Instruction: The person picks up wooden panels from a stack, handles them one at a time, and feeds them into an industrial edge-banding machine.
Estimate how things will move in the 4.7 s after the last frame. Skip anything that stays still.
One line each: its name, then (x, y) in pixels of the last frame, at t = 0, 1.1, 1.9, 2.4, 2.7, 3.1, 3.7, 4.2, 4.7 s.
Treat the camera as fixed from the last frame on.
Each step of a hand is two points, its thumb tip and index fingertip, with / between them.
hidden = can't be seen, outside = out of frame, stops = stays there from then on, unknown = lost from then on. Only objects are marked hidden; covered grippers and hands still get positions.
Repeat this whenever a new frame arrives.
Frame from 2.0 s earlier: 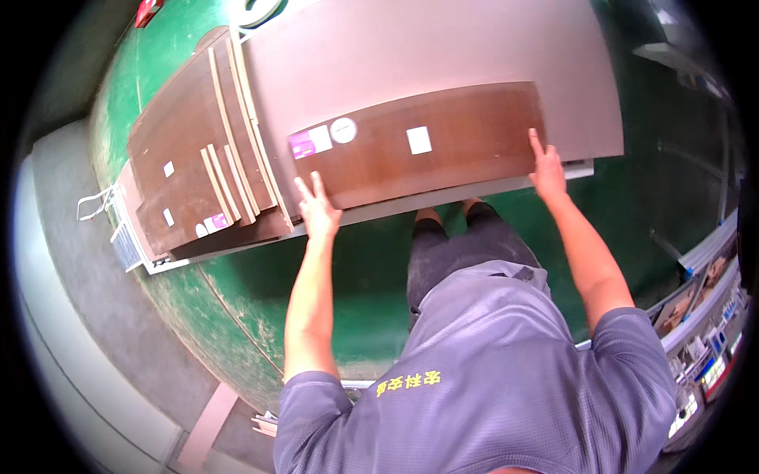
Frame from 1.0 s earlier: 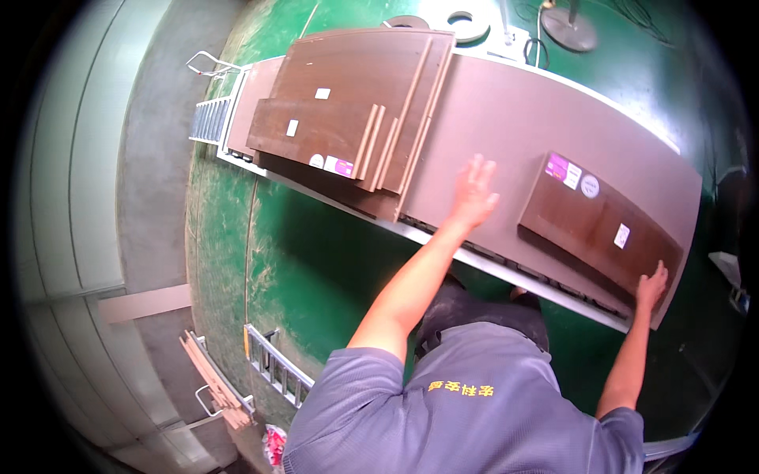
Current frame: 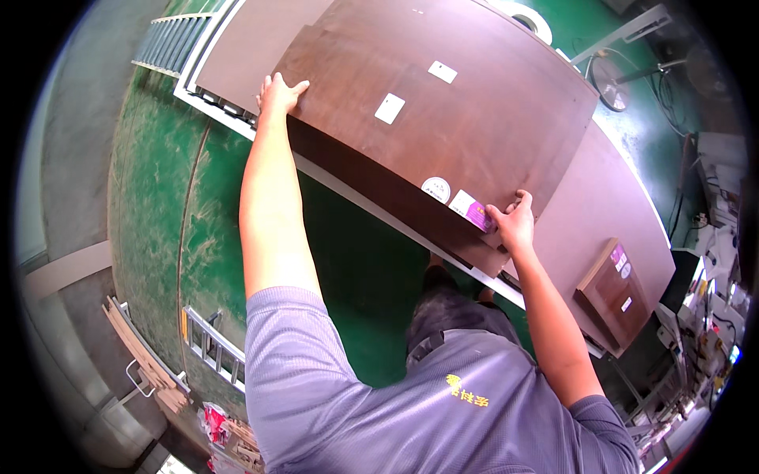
bundle of narrow brown wooden panels: (391, 115) (400, 166) (424, 168) (448, 245) (422, 190) (411, 136) (461, 227) (565, 310) (624, 321)
left hand: (304, 85)/(272, 72) (256, 122)/(251, 138) (313, 142)/(284, 134) (326, 206)/(316, 207) (277, 127)/(272, 141) (310, 72)/(285, 74) (317, 187)/(317, 187) (453, 252)/(438, 231) (591, 267)/(575, 249)
right hand: (489, 209)/(517, 195) (523, 247)/(537, 242) (525, 229)/(547, 208) (545, 280)/(550, 269) (530, 256)/(536, 241) (510, 212)/(539, 205) (553, 242)/(554, 235) (605, 317)/(602, 311) (637, 329)/(633, 326)

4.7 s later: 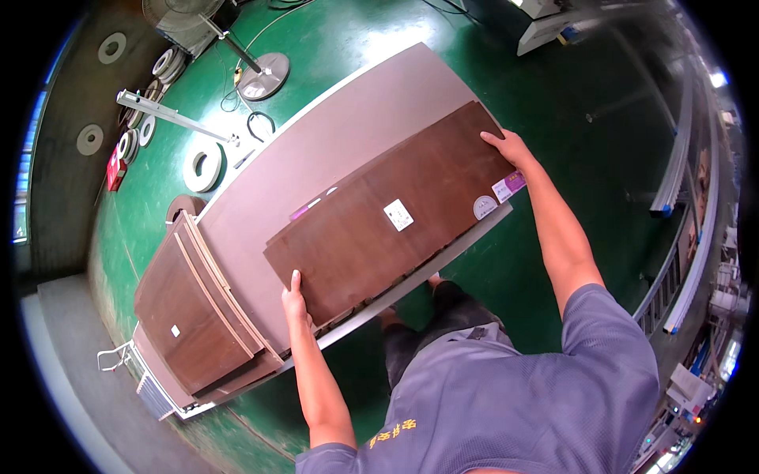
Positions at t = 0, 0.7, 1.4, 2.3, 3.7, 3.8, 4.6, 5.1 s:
bundle of narrow brown wooden panels: (396, 216) (405, 200) (390, 211) stops
large brown wooden panel: (181, 322) (181, 322) (186, 327) (212, 322) (586, 65) (582, 61) (586, 61) (590, 65)
left hand: (298, 271)/(295, 269) (335, 256)/(323, 257) (257, 352)/(241, 354) (292, 350)/(303, 331) (489, 57)/(495, 63) (491, 44)/(484, 50) (567, 21)/(551, 3) (607, 56)/(604, 42)
right hand: (483, 134)/(485, 133) (493, 137)/(496, 125) (365, 284)/(344, 264) (273, 292)/(284, 281) (629, 160)/(628, 173) (625, 158)/(620, 165) (638, 151)/(631, 152) (643, 159)/(636, 159)

